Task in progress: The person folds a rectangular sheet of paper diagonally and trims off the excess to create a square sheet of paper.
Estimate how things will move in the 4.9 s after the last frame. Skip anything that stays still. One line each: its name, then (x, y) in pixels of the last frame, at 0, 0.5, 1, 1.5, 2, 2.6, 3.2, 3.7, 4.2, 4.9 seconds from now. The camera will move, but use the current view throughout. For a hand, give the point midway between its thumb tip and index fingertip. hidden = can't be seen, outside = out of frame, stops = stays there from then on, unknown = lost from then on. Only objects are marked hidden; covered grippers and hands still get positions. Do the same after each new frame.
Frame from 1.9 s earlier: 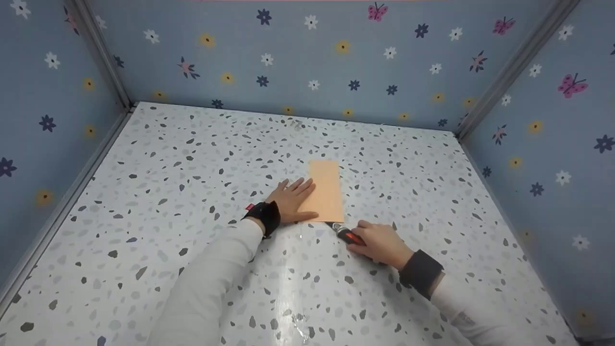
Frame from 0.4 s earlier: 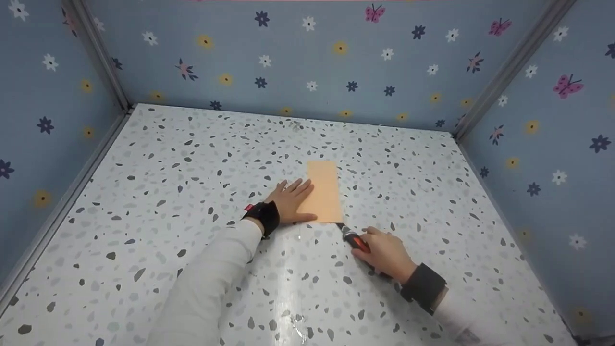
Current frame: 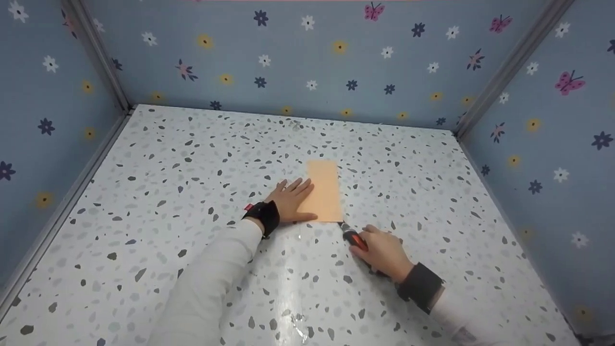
black and orange utility knife: (355, 239) (355, 239) (357, 231) (357, 230) (357, 225) (355, 218) (355, 217) (355, 216) (354, 209) (352, 200)
right hand: (348, 241) (350, 242) (350, 236) (351, 235) (351, 229) (349, 221) (350, 222) (351, 221) (350, 214) (347, 205)

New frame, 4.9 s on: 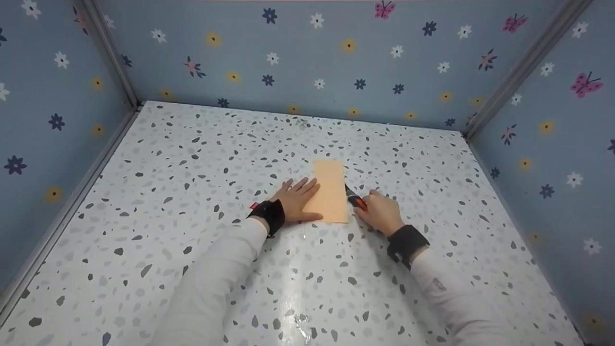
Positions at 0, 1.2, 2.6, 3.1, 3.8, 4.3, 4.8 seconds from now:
black and orange utility knife: (357, 201) (357, 194) (357, 191) (355, 186) (355, 181) (354, 178) (352, 174)
right hand: (353, 205) (353, 198) (351, 193) (350, 189) (351, 185) (350, 181) (349, 178)

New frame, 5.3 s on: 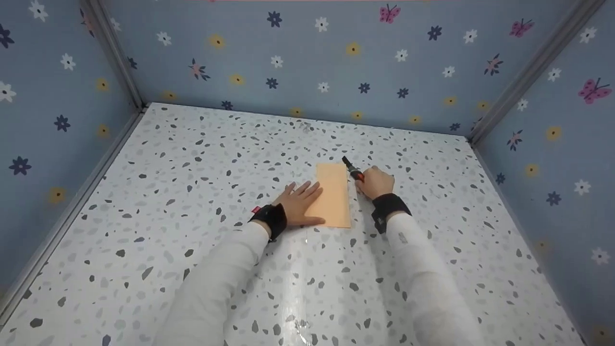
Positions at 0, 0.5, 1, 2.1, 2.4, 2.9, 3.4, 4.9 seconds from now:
black and orange utility knife: (357, 174) (365, 177) (402, 191) (426, 203) (427, 209) stops
narrow orange paper strip: (333, 193) (333, 193) (333, 193) (333, 193) (333, 193) (333, 193) (332, 193) (366, 196)
right hand: (354, 177) (361, 182) (394, 196) (415, 204) (403, 184) (328, 195) (319, 195) (349, 201)

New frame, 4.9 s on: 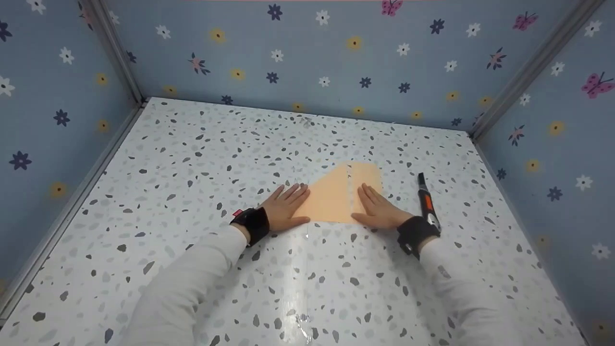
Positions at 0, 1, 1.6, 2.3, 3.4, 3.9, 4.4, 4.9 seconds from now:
orange paper sheet: (325, 199) (325, 199) (325, 199) (322, 198) (320, 196) (318, 188) (313, 178) (309, 179)
narrow orange paper strip: (367, 191) (380, 194) stops
left hand: (301, 200) (301, 200) (301, 200) (300, 199) (290, 199) (285, 181) (283, 166) (278, 179)
right hand: (350, 196) (362, 198) (334, 203) (323, 201) (328, 192) stops

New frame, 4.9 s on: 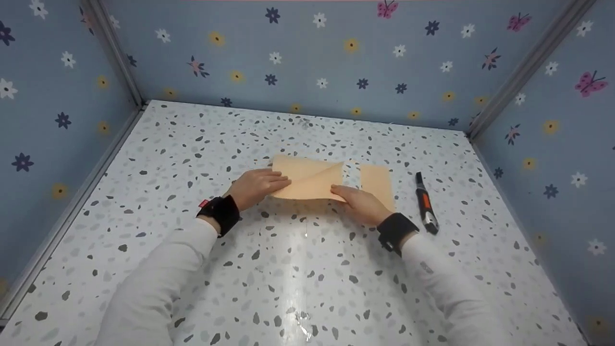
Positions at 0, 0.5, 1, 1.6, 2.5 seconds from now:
left hand: (276, 179) (277, 197) stops
right hand: (327, 190) (324, 198) (312, 189) stops

